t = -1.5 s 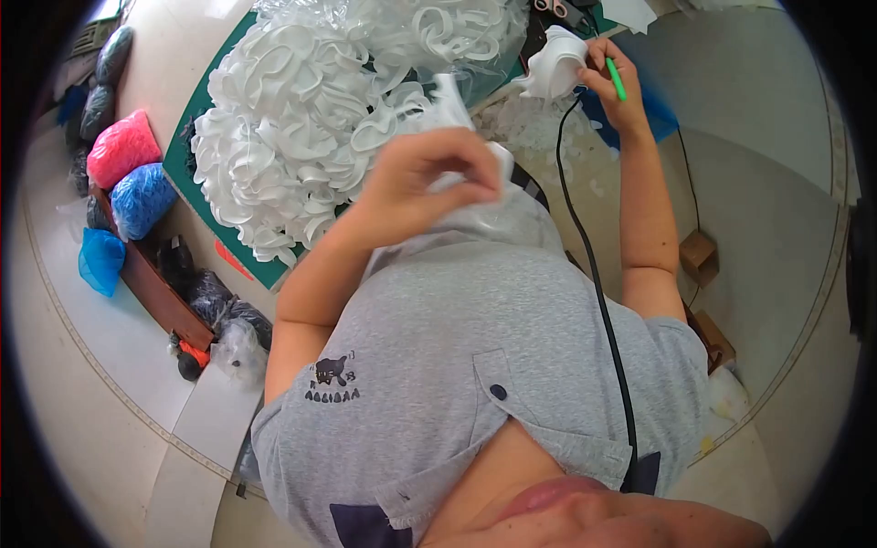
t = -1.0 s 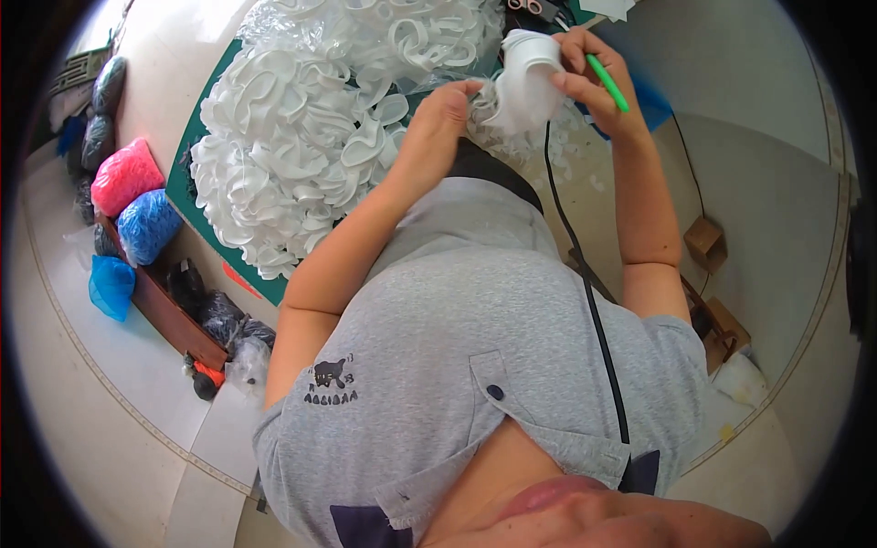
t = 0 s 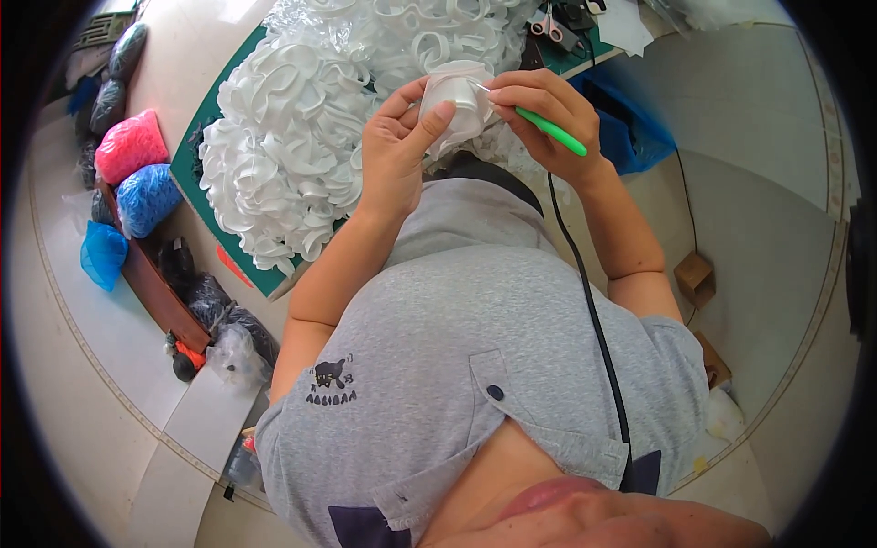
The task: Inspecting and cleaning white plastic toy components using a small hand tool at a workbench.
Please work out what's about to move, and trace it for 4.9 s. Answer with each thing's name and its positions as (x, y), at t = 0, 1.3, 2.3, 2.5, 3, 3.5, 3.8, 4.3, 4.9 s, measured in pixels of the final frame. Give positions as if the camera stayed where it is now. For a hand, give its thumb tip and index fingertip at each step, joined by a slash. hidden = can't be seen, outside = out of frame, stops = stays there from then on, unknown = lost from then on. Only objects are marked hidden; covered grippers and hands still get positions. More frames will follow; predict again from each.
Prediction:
green-handled hand tool: (550, 130) (602, 75) (533, 112) (597, 65) (554, 56) (519, 82) (532, 96) (568, 136) (499, 85)
white plastic toy shoe piece: (458, 101) (452, 95) (497, 138) (484, 101) (470, 88) (449, 112) (442, 114) (396, 85) (439, 81)
left hand: (447, 107)/(441, 79) (408, 123)/(400, 118) (493, 116)/(482, 103) (477, 109)/(467, 102) (429, 97)/(431, 87) (439, 97)/(426, 75) (435, 77)/(435, 85) (348, 69)/(370, 66) (369, 81)/(414, 79)
right hand: (500, 107)/(497, 95) (572, 66)/(564, 65) (499, 98)/(500, 88) (564, 39)/(568, 37) (527, 43)/(520, 38) (484, 82)/(485, 70) (496, 91)/(499, 87) (552, 132)/(555, 125) (459, 78)/(457, 51)

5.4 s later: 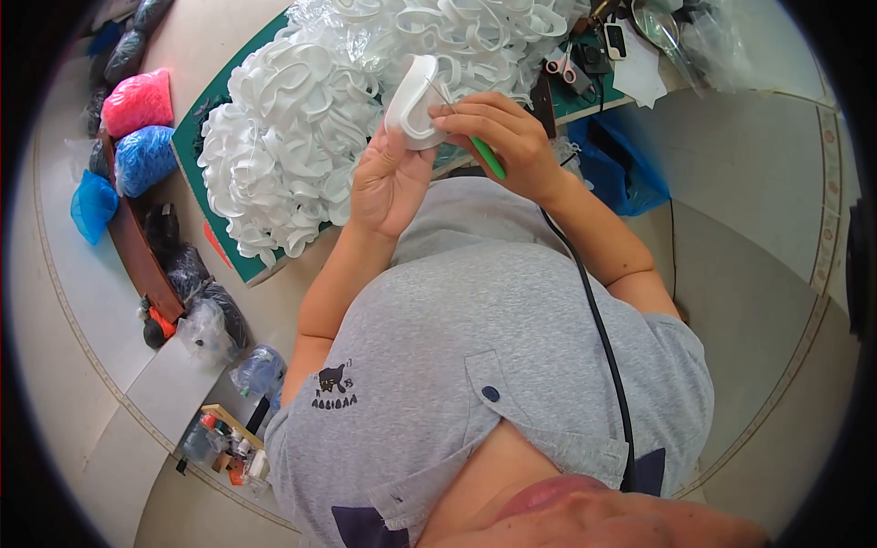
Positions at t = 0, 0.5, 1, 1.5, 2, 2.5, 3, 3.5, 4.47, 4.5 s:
green-handled hand tool: (485, 153) (517, 148) (503, 178) (623, 29) (622, 53) (522, 106) (512, 146) (544, 135) (574, 103) (575, 108)
white plastic toy shoe piece: (417, 104) (423, 112) (420, 98) (456, 104) (451, 87) (437, 105) (446, 120) (466, 119) stops
left hand: (378, 126)/(407, 96) (380, 123)/(410, 105) (397, 123)/(412, 108) (347, 147)/(423, 168) (413, 94)/(450, 107) (398, 111)/(431, 136) (351, 91)/(408, 121) (443, 124)/(471, 120) (425, 101)/(443, 104) (427, 102)/(444, 105)
right hand: (458, 138)/(443, 120) (460, 146)/(455, 132) (453, 141)/(448, 130) (579, 6)/(566, 2) (563, 29)/(550, 22) (475, 69)/(476, 57) (478, 104)/(483, 98) (485, 104)/(496, 97) (521, 86)/(518, 79) (524, 79)/(521, 75)

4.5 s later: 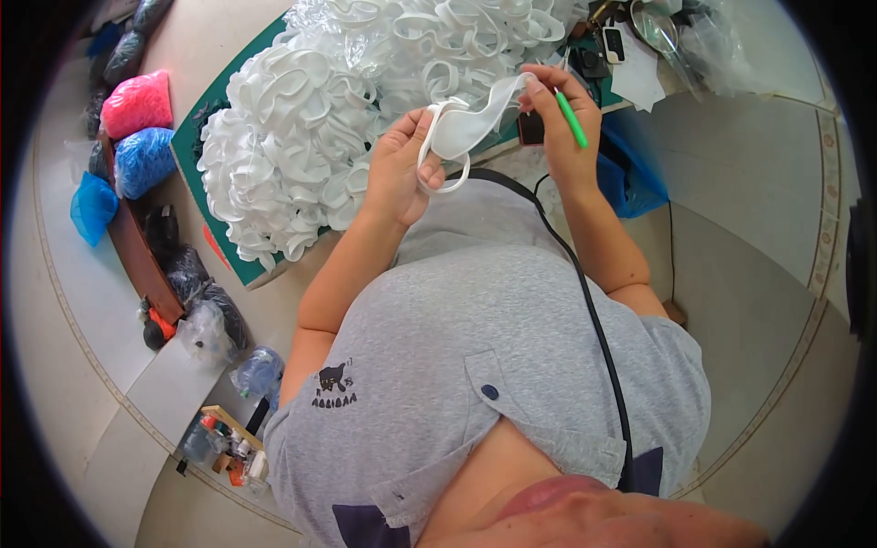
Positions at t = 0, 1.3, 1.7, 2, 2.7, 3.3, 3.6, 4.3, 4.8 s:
green-handled hand tool: (570, 118) (571, 71) (578, 82) (538, 120) (522, 150) (570, 115) (589, 55) (561, 69) (541, 158)
white plastic toy shoe piece: (458, 134) (457, 155) (462, 174) (435, 174) (422, 212) (439, 191) (462, 120) hidden hidden
small pink-handled scissors: (558, 73) (558, 73) (537, 91) (523, 104) (503, 134) (556, 94) (575, 64) (567, 72) (562, 78)
left hand: (423, 113)/(440, 115) (441, 129)/(454, 127) (437, 147)/(462, 146) (427, 134)/(454, 136) (424, 168)/(464, 167) (451, 142)/(464, 152) (447, 105)/(447, 106) (459, 160)/(476, 152) (430, 172)/(425, 162)
right hand: (520, 89)/(517, 85) (566, 68)/(573, 70) (564, 93)/(570, 98) (527, 117)/(517, 87) (516, 130)/(484, 106) (554, 86)/(540, 67) (574, 57)/(584, 56) (545, 74)/(559, 69) (538, 164)/(533, 152)

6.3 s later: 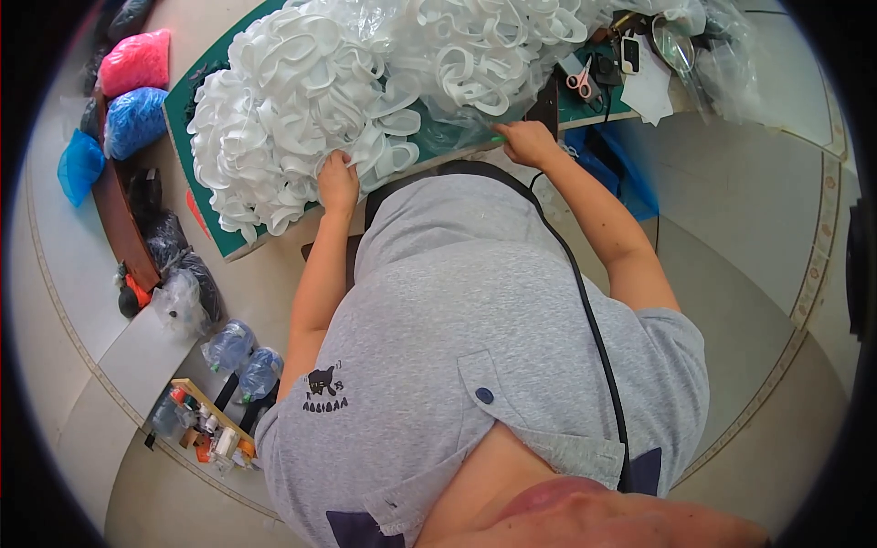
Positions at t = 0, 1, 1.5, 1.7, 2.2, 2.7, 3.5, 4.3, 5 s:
green-handled hand tool: (497, 138) (462, 101) (399, 140) (411, 105) (513, 42) (466, 147) (480, 164) outside (682, 65)
white plastic toy shoe piece: hidden hidden (401, 156) (408, 149) (376, 119) (360, 139) (361, 147) (403, 114) (431, 98)
left hand: (352, 166)/(344, 156) (335, 142)/(330, 135) (350, 157)/(324, 137) (382, 170)/(399, 145) (359, 155)/(362, 118) (349, 173)/(352, 138) (354, 180)/(349, 148) (356, 190)/(353, 172) (399, 119)/(436, 133)
right hand: (506, 140)/(504, 133) (456, 113)/(454, 112) (404, 147)/(407, 140) (410, 118)/(408, 126) (495, 39)/(472, 57) (412, 178)/(403, 160) (406, 188)/(403, 176) outside (653, 35)/(637, 31)

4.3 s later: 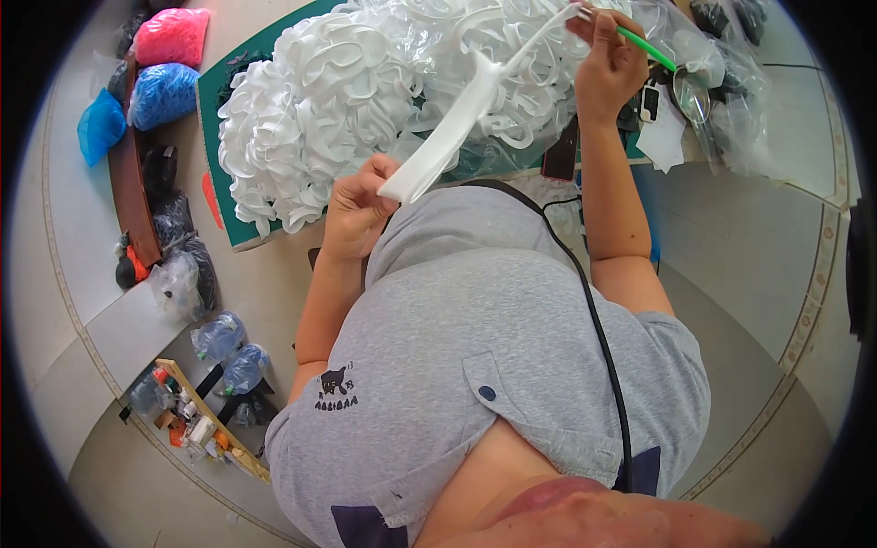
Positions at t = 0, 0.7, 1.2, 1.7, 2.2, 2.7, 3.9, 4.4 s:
green-handled hand tool: (644, 47) (695, 118) (597, 104) (512, 130) (577, 125) (598, 36) (548, 126) (440, 103)
white plastic toy shoe piece: (445, 134) (468, 123) (470, 141) (453, 159) (508, 139) (538, 41) hidden hidden
white plastic toy shoe piece: hidden hidden hidden hidden hidden hidden (401, 118) (374, 139)
left hand: (389, 198)/(390, 180) (439, 139)/(469, 156) (463, 135)/(466, 123) (461, 151)/(459, 140) (476, 145)/(484, 129) (371, 226)/(362, 231) (400, 129)/(400, 115) (362, 149)/(362, 126)
right hand: (614, 16)/(602, 6) (672, 89)/(659, 85) (555, 97)/(538, 96) (473, 143)/(468, 151) (534, 119)/(535, 138) (561, 31)/(561, 47) (505, 123)/(495, 120) (401, 106)/(397, 98)

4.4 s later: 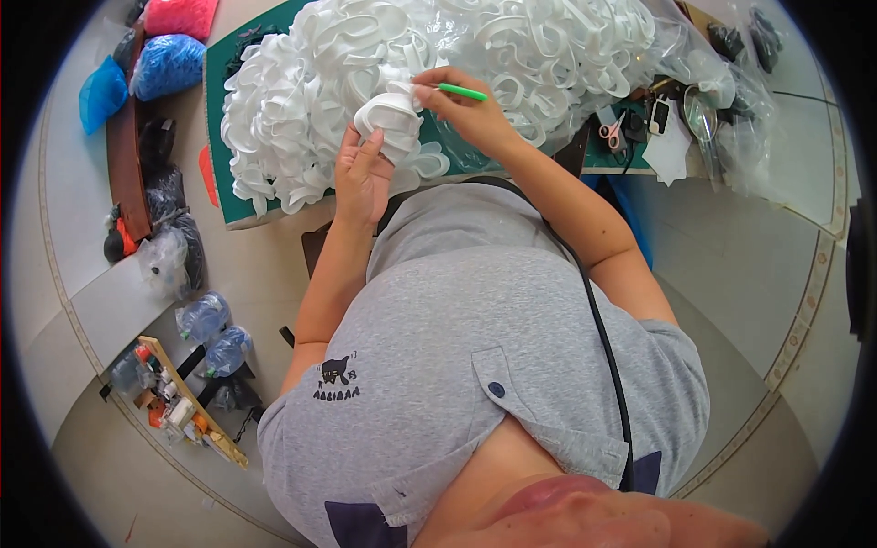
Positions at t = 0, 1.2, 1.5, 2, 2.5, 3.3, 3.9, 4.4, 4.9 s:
green-handled hand tool: (460, 92) (429, 105) (447, 102) (538, 105) (548, 143) (535, 161) (628, 88) (567, 84) (700, 114)
white plastic toy shoe piece: (389, 121) (359, 124) (375, 118) (415, 143) (454, 132) (438, 117) (449, 109) (474, 138) (468, 156)
left hand: (378, 129)/(379, 106) (317, 131)/(330, 118) (329, 136)/(334, 130) (421, 164)/(406, 126) (423, 137)/(444, 124) (418, 135)/(411, 115) (398, 145)/(389, 129) (473, 129)/(479, 108) (473, 154)/(481, 97)
right hand: (421, 90)/(417, 82) (401, 104)/(405, 110) (401, 100)/(423, 98) (457, 79)/(473, 69) (499, 101)/(476, 58) (470, 156)/(474, 142) (587, 48)/(586, 42) (516, 89)/(494, 88) (680, 78)/(670, 71)

